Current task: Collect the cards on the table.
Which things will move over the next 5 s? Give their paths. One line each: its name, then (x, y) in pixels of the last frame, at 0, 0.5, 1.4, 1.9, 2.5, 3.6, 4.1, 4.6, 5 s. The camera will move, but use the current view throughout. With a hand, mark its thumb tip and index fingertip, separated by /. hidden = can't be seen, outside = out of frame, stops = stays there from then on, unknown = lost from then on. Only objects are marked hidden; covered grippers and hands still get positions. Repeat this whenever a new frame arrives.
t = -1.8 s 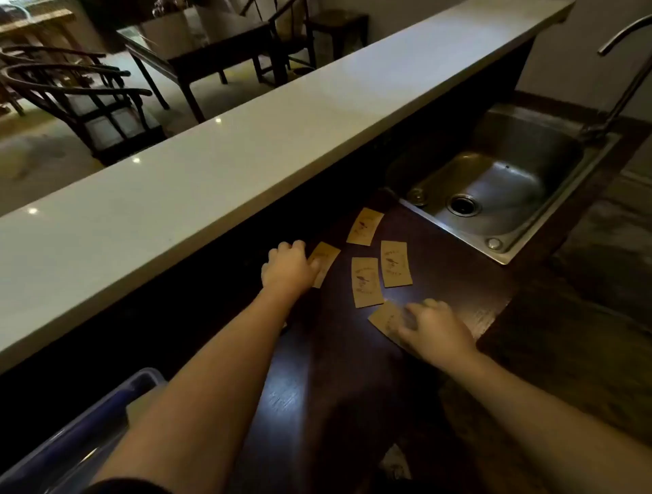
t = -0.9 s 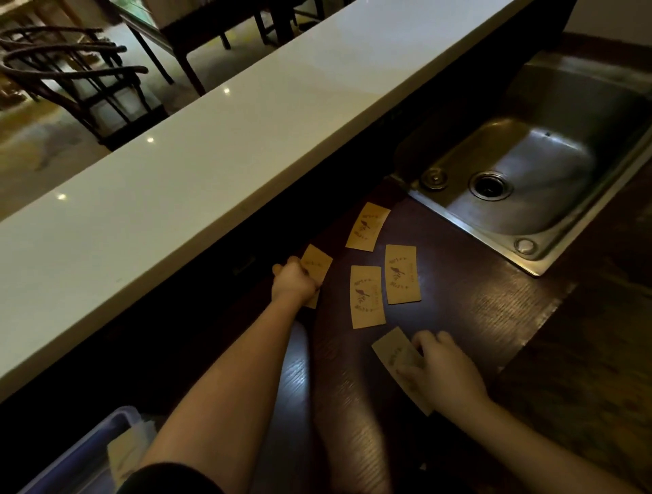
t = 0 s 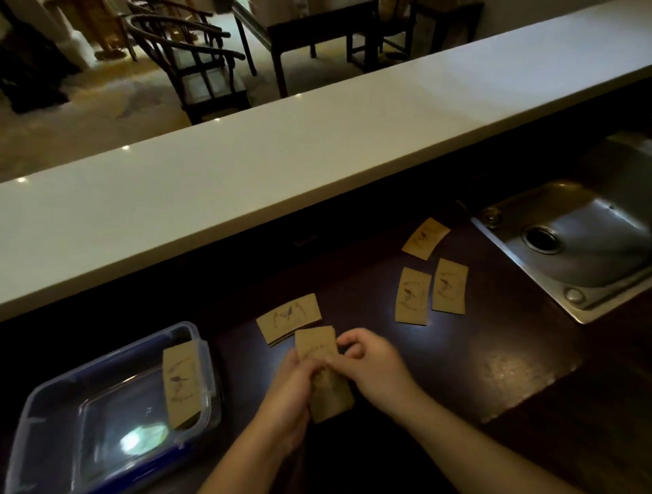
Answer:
brown printed card: (449, 285) (451, 284) (320, 352) (313, 358) (307, 353) hidden hidden hidden hidden
brown printed card: (413, 296) (413, 296) (413, 296) (414, 296) (364, 288) (301, 351) (297, 353) hidden hidden
brown printed card: (426, 238) (426, 238) (426, 238) (426, 238) (426, 238) (430, 234) (408, 243) (308, 365) (304, 390)
left hand: (324, 364)/(330, 348) (314, 362)/(323, 350) (315, 333)/(329, 331) (306, 344)/(313, 337) (287, 324)/(309, 322) (293, 328)/(305, 327) (279, 329)/(297, 328) (303, 347)/(306, 338) (308, 373)/(317, 361)
right hand: (321, 357)/(331, 345) (441, 284)/(470, 299) (324, 349)/(330, 345) (406, 287)/(427, 285) (369, 284)/(362, 276) (407, 238)/(441, 248) (414, 252)/(409, 248) (314, 370)/(318, 362) (310, 357)/(299, 324)

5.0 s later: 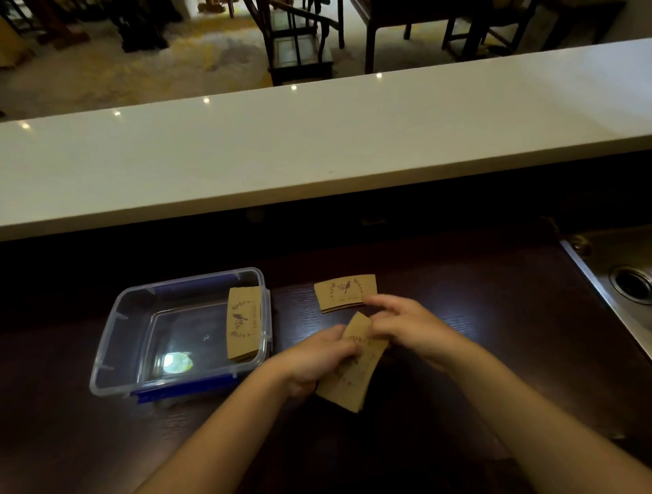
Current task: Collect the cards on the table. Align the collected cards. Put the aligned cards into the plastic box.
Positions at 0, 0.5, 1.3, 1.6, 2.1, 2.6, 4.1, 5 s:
stack of brown printed cards: (345, 291) (338, 293) (346, 291) (346, 292) (351, 308) (355, 318) (292, 321) (218, 328)
left hand: (363, 346)/(372, 338) (319, 293)/(312, 288) (336, 290)/(320, 288) (337, 297)/(330, 288) (333, 316)/(324, 280) (341, 334)/(338, 302) (277, 326)/(284, 318) (205, 328)/(205, 327)
right hand: (367, 333)/(359, 299) (357, 291)/(355, 281) (354, 282)/(364, 280) (357, 292)/(370, 268) (363, 319)/(366, 284) (364, 333)/(369, 292) (282, 318)/(280, 301) (259, 325)/(262, 305)

